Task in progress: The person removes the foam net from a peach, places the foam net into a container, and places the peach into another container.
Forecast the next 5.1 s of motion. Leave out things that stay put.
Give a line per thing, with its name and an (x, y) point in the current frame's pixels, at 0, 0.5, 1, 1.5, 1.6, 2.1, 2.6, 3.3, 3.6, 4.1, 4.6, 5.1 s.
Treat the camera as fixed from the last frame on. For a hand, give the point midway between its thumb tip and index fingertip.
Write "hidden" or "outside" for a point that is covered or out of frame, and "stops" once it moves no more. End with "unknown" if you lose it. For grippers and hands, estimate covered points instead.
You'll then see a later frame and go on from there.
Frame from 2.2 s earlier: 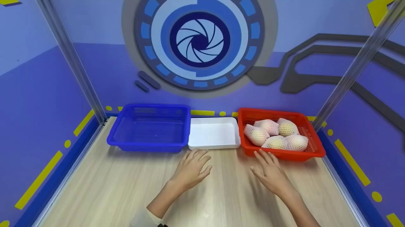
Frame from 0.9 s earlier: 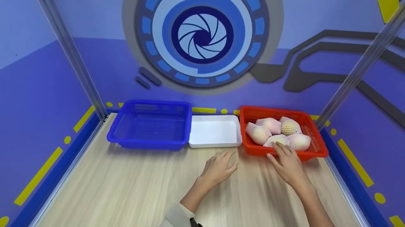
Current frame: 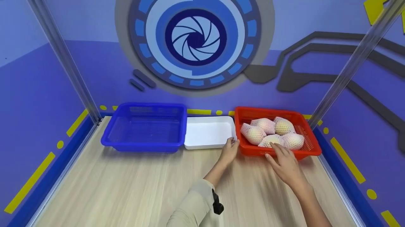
yellow-red peach: (273, 141) (273, 141) (273, 141) (273, 141) (273, 141) (273, 141) (272, 141) (271, 140) (270, 139) (273, 130) (264, 130) (261, 135)
white foam net: (272, 141) (272, 141) (272, 141) (272, 141) (272, 141) (272, 141) (269, 141) (268, 140) (267, 140) (272, 129) (263, 129) (260, 134)
right hand: (270, 152) (270, 147) (269, 139) (273, 133) (274, 134) (273, 138) (268, 142) (269, 142) (269, 140) (273, 129) (265, 128) (262, 132)

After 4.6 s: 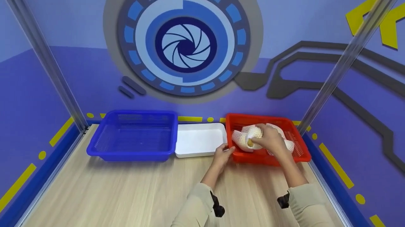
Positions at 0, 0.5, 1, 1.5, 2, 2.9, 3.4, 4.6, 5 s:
yellow-red peach: (255, 137) (252, 142) (246, 147) (234, 158) (224, 168) (207, 186) (208, 180) stops
white foam net: (254, 137) (251, 142) (245, 147) (234, 157) (224, 167) (206, 186) (208, 180) stops
left hand: (236, 149) (236, 149) (231, 150) (219, 156) (209, 158) (201, 161) (197, 162) (181, 160) (179, 156)
right hand: (256, 135) (253, 140) (247, 145) (235, 154) (225, 165) (208, 182) (210, 173) (208, 173) (207, 175)

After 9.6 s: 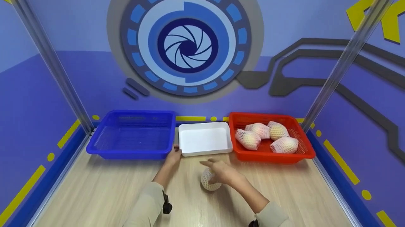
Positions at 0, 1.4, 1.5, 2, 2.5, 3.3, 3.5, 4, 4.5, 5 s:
white foam net: (210, 179) (213, 170) (213, 169) (215, 165) (218, 160) (215, 149) (214, 147) (213, 142) (211, 132) (207, 137)
right hand: (208, 174) (214, 161) (214, 160) (217, 157) (222, 153) (222, 143) (221, 141) (221, 136) (219, 128) (218, 131)

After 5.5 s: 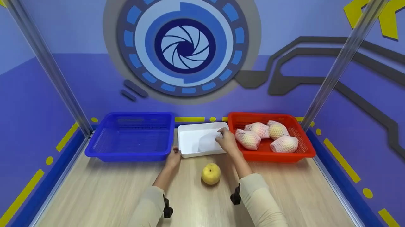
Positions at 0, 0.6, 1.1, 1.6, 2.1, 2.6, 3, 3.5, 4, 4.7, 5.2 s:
yellow-red peach: (211, 174) (211, 174) (211, 174) (211, 174) (211, 174) (211, 174) (210, 174) (209, 174) (210, 175) (211, 173) (202, 169)
white foam net: (209, 143) (202, 144) stops
left hand: (183, 152) (182, 152) (182, 151) (182, 152) (182, 152) (184, 154) (179, 160) (145, 169) (93, 161) (97, 155) (101, 154)
right hand: (220, 137) (215, 137) (213, 138) (206, 139) (205, 155) (208, 165) (208, 170) (207, 173) (211, 173) stops

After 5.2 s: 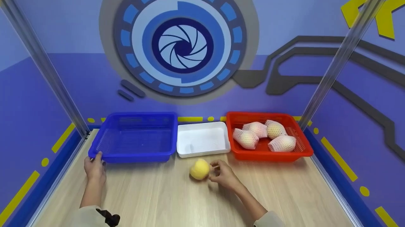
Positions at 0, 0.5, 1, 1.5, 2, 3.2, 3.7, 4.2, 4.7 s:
yellow-red peach: (200, 169) (180, 161) (179, 159) (178, 160) (187, 165) (194, 172) (194, 168) (191, 166) (184, 161)
right hand: (211, 173) (186, 164) (180, 159) (178, 160) (187, 166) (193, 174) (193, 171) (191, 168) (184, 163)

